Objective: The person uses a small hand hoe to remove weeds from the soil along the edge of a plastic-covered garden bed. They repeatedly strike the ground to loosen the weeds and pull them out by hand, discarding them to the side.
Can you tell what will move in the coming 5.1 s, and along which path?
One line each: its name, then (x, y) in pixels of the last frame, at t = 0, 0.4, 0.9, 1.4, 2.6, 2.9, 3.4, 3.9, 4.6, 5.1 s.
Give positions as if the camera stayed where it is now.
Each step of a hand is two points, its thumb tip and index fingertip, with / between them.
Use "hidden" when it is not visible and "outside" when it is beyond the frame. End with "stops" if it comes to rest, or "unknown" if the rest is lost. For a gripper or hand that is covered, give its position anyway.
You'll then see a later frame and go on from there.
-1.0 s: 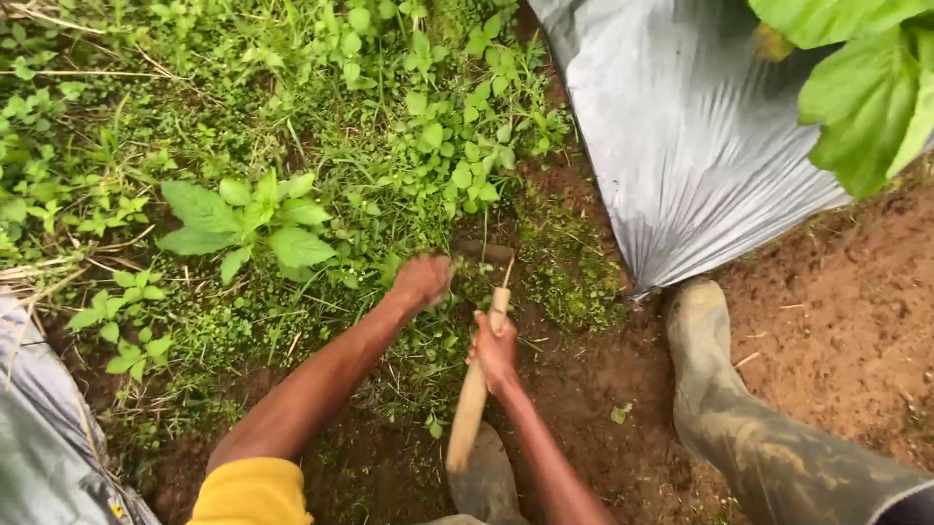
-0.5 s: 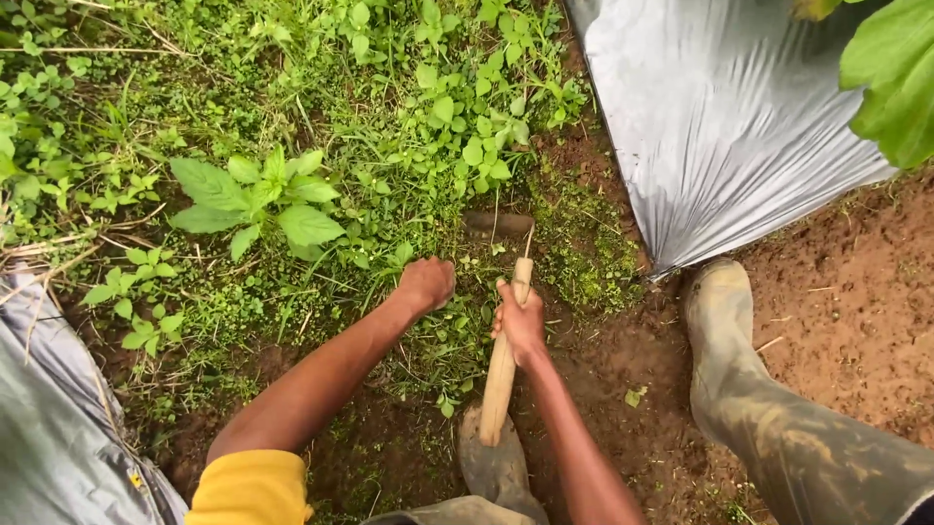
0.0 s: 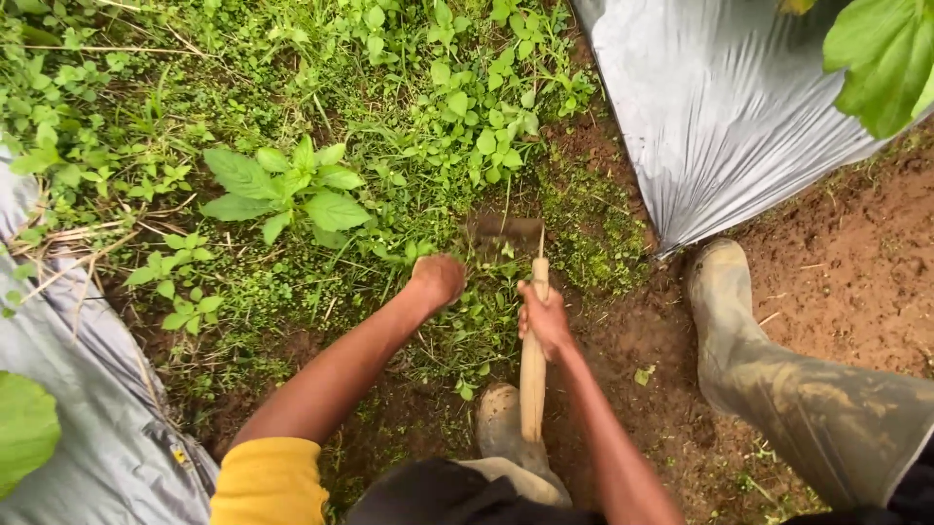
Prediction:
small hand hoe with wooden handle: (537, 311) (544, 314) (534, 266) (535, 261) (535, 345) (543, 327) (563, 325) (579, 310) (563, 334) (594, 326)
left hand: (450, 278)/(438, 288) (438, 237)/(435, 222) (435, 239)/(452, 255) (460, 280)/(464, 290) (456, 317)/(460, 302) (447, 349)/(436, 333) (485, 296)/(465, 276) (475, 305)/(486, 299) (463, 324)/(455, 311) (412, 356)/(409, 312)
right hand: (521, 281)/(517, 294) (524, 294)/(522, 303) (519, 246)/(516, 257) (523, 240)/(519, 252) (523, 327)/(522, 334) (527, 305)/(527, 313) (546, 342)/(543, 331) (560, 320)/(568, 322) (538, 319)/(545, 331) (538, 300)/(545, 277)

